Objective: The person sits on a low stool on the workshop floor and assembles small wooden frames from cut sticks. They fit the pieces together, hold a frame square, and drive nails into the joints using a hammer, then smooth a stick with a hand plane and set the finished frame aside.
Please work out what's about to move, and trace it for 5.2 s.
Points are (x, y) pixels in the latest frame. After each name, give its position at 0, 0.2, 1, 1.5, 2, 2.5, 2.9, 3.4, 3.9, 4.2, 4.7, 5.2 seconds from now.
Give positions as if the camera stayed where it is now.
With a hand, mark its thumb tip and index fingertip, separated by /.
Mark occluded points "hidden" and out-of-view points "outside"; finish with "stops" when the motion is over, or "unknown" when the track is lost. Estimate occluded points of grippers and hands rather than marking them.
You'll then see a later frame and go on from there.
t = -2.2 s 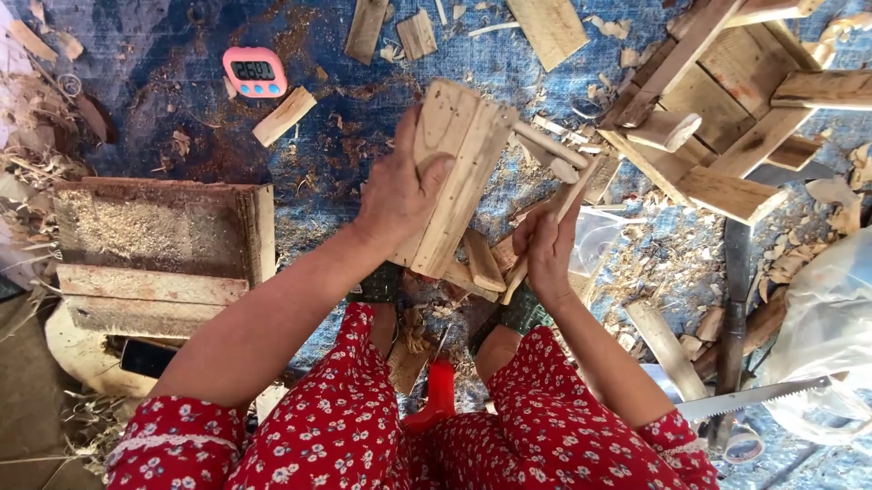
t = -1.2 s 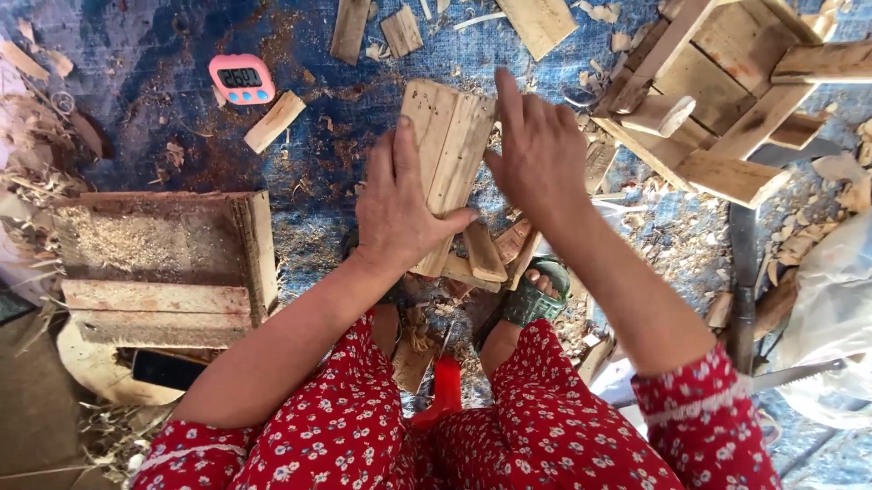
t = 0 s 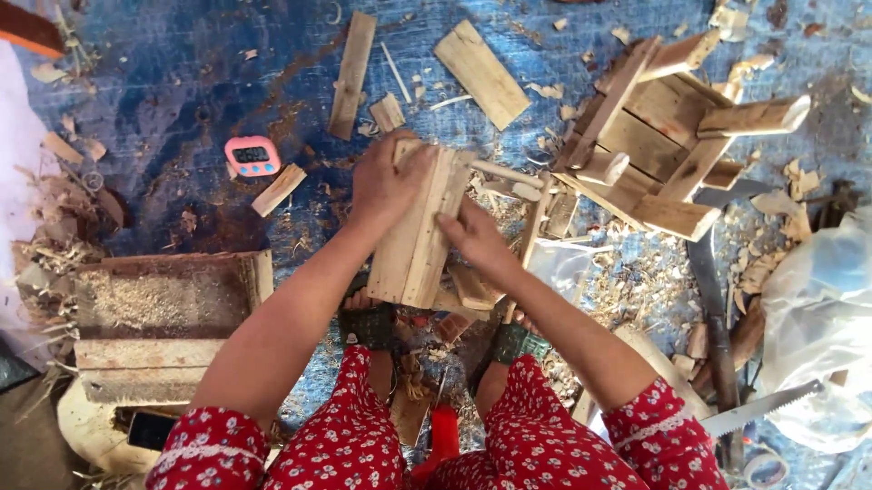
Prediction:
small wooden stool with plank seat: (425, 229) (434, 217) (433, 231) (412, 150) (444, 164) (429, 124) (417, 172) (389, 178) (405, 178) (410, 181) (399, 174) (395, 169)
claw hammer: hidden hidden hidden hidden (509, 368) (494, 375) (558, 387) (510, 294) (519, 274) (498, 280) (518, 293) (495, 285)
L-shaped wooden leg and rail piece: hidden hidden (467, 219) (471, 173) (506, 155) (506, 152) (494, 196) (471, 201) (482, 199) (486, 201) (479, 183) (475, 181)
short wooden leg stick: (470, 283) (458, 265) (382, 147) (363, 207) (446, 206) (456, 195) (454, 250) (417, 259) (435, 261) (432, 262) (425, 248) (415, 246)
long pale wooden slat: (507, 173) (479, 186) hidden hidden hidden hidden (479, 124) (451, 128) (459, 127) (465, 135) (450, 117) (451, 112)
left hand: (437, 155)/(417, 136) (428, 184)/(406, 127) (404, 296)/(390, 182) (375, 191)/(380, 178) (436, 181)/(453, 183) (443, 183)/(445, 170) (454, 202)/(446, 196) (479, 218)/(458, 214) (486, 210)/(471, 217) (490, 210)/(471, 217) (485, 195)/(474, 186) (477, 195)/(471, 176)
right hand: (443, 220)/(440, 198) (431, 247)/(430, 224) (441, 266)/(440, 260) (531, 254)/(527, 214) (484, 372)/(512, 346) (482, 398)/(495, 380) (516, 407)/(526, 417) (486, 324)/(507, 307) (496, 306)/(518, 288) (492, 311)/(509, 284) (496, 321)/(511, 301) (484, 326)/(491, 306)

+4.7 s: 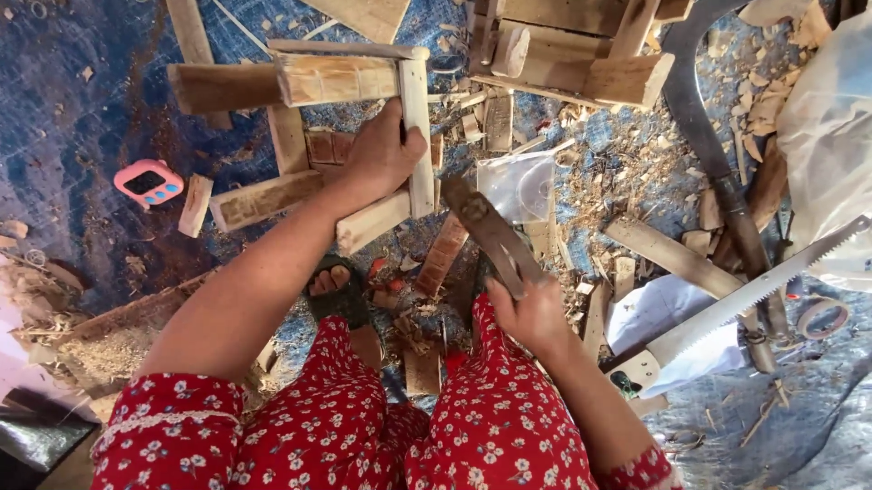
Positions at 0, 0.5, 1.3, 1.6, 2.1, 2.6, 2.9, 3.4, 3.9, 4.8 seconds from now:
small wooden stool with plank seat: (316, 147) (311, 140) (341, 144) (352, 157) (369, 161) (365, 171) (362, 169) (334, 170) (185, 120) (288, 138)
claw hammer: (490, 238) (468, 232) (585, 303) stops
L-shaped wooden leg and rail piece: (413, 116) (410, 113) (435, 115) (431, 120) (452, 107) (456, 124) (449, 133) (451, 129) (411, 191) (301, 297)
short wooden leg stick: (373, 222) (365, 220) (406, 206) (417, 212) (423, 217) (424, 206) (463, 253) (444, 250) stops
long pale wooden slat: (341, 49) (341, 40) (369, 34) (364, 49) (400, 40) (408, 59) (393, 51) (396, 49) (356, 209) (347, 346)
left hand: (423, 128)/(412, 119) (415, 132)/(406, 107) (360, 223)/(387, 185) (414, 232)/(402, 190) (394, 214)/(388, 184) (413, 224)/(396, 168) (401, 216)/(392, 166) (359, 201)/(361, 177) (103, 132)/(82, 80) (280, 266)/(303, 250)
right hand: (481, 271)/(496, 240) (475, 275)/(481, 247) (635, 317)/(642, 296) (492, 199)/(460, 176) (453, 196)/(418, 184) (434, 219)/(432, 209) (448, 203)/(446, 196) (447, 184)/(438, 174) (427, 147)/(408, 149) (457, 229)/(458, 205)

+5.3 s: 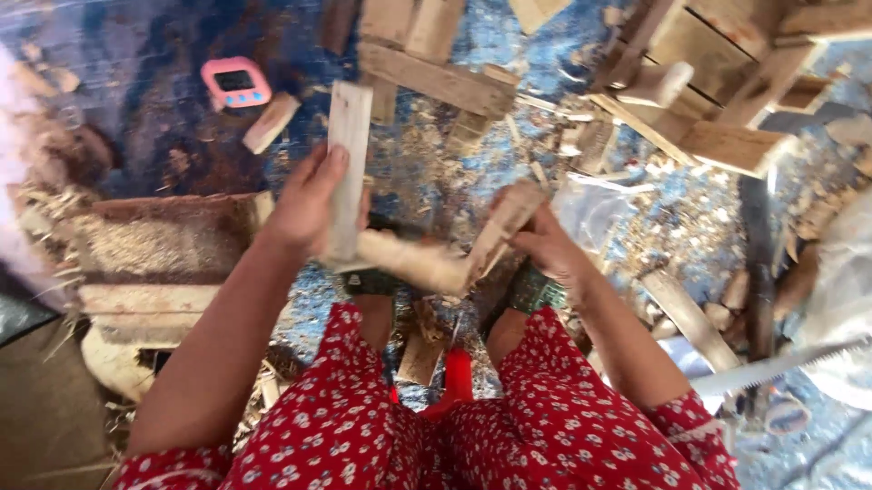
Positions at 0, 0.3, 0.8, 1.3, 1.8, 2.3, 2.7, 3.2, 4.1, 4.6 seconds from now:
L-shaped wooden leg and rail piece: (352, 218) (334, 199) (341, 197) (366, 210) (348, 186) (335, 180) (356, 221) (392, 241) (415, 263) (412, 259)
short wooden leg stick: (504, 229) (495, 215) (497, 189) (497, 189) (497, 189) (497, 189) (497, 189) (500, 215) (467, 225) (474, 217)
long pale wooden slat: (409, 265) (385, 245) (408, 229) (412, 254) (411, 239) (457, 293) (613, 133) (619, 144) stops
left hand: (338, 154)/(358, 162) (296, 135)/(327, 140) (288, 143)/(318, 143) (308, 164)/(346, 173) (288, 140)/(305, 132) (261, 148)/(298, 142) (311, 170)/(344, 176) (350, 214)/(358, 220) (423, 243)/(427, 212) (421, 239)/(426, 212)
right hand: (505, 242)/(498, 194) (510, 232)/(505, 181) (509, 201)/(531, 155) (422, 276)/(433, 260) (434, 254)/(444, 229) (393, 361)/(427, 304) (542, 184)/(550, 155) (498, 229)/(501, 170) (480, 222)/(457, 206) (483, 213)/(466, 197)

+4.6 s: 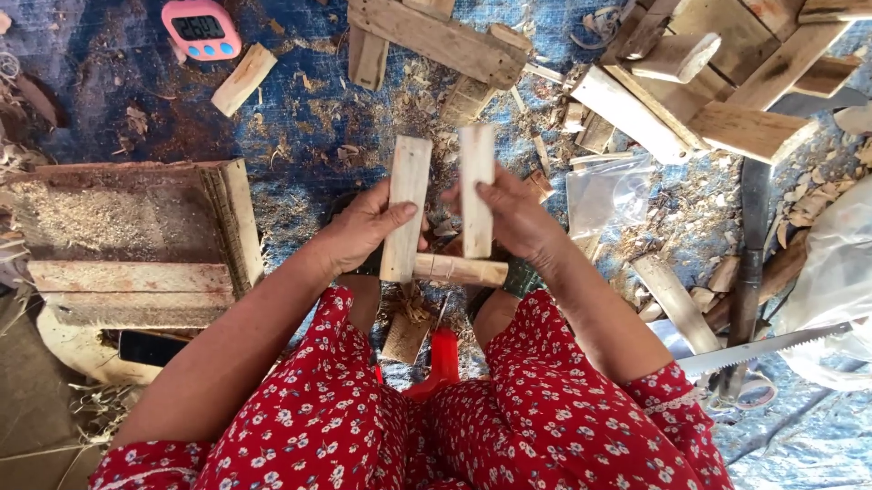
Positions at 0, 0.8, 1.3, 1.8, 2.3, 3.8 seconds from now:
L-shaped wooden leg and rail piece: (406, 234) (403, 223) (417, 224) (417, 220) (368, 199) (370, 201)
short wooden leg stick: (477, 191) (480, 217) (446, 210) (444, 206) (504, 179) (505, 164)
long pale wooden slat: (629, 113) (629, 113) (629, 113) (629, 113) (629, 113) (531, 178)
left hand: (416, 212)/(421, 182) (414, 198)/(418, 174) (429, 211)/(433, 192) (429, 198)/(430, 179) (358, 154)/(366, 155) (369, 162)/(379, 158)
right hand: (484, 185)/(466, 167) (486, 209)/(475, 179) (451, 210)/(448, 170) (446, 209)/(454, 159) (551, 174)/(558, 137) (493, 201)/(499, 143)

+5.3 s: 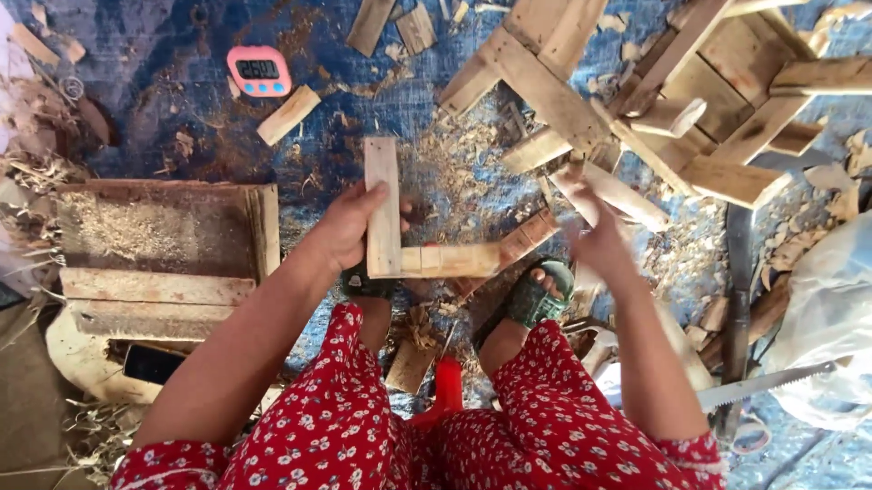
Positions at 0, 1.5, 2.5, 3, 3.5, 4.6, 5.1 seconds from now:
L-shaped wooden leg and rail piece: (387, 234) (398, 237) (384, 221) (374, 204) (363, 200) (352, 206) (380, 213)
short wooden leg stick: (579, 197) (579, 205) (560, 236) (568, 240) (553, 236) (552, 238) (599, 267)
long pale wooden slat: (621, 197) (621, 197) (621, 197) (641, 200) hidden (561, 249) (595, 235)
left hand: (385, 185)/(394, 178) (386, 220)/(395, 206) (365, 219)/(381, 192) (352, 202)/(373, 165) (347, 194)/(357, 161) (336, 189)/(351, 162) (365, 200)/(382, 175)
right hand: (557, 211)/(582, 165) (509, 240)/(538, 245) (597, 239)/(595, 207) (645, 224)/(638, 195) (587, 239)/(576, 208) (532, 239)/(536, 202) (620, 226)/(611, 196)

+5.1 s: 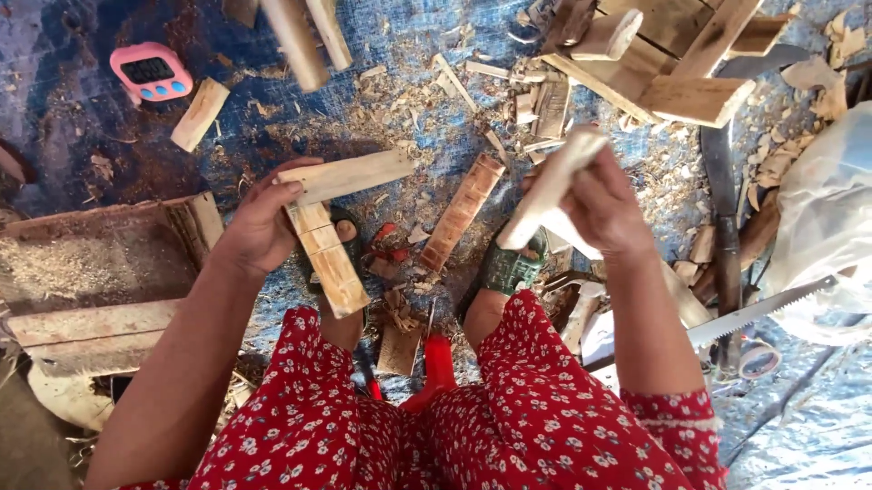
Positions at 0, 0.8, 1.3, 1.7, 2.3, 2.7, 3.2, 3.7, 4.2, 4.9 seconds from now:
L-shaped wooden leg and rail piece: (320, 201) (367, 277) (359, 239) (384, 219) (363, 208) (355, 249) (332, 199) (303, 192) (337, 246) (319, 241)
long pale wooden slat: (552, 188) (429, 202) (407, 200) (452, 181) (463, 172) (421, 198) (409, 237) (375, 240) (386, 211) (356, 208)
left hand: (297, 191)/(314, 158) (362, 261)/(366, 209) (332, 195)/(360, 182) (334, 184)/(351, 197) (344, 195)/(350, 181) (362, 235)/(359, 176) (313, 183)/(329, 162) (279, 194)/(283, 165) (337, 243)/(346, 184) (299, 237)/(306, 186)
right hand: (578, 174)/(564, 141) (339, 235)/(318, 217) (440, 220)/(423, 184) (477, 203)/(459, 167) (496, 199)/(490, 164) (443, 211)/(425, 184) (444, 191)/(428, 176) (395, 230)/(368, 214) (391, 228)/(385, 189) (426, 224)/(421, 162)

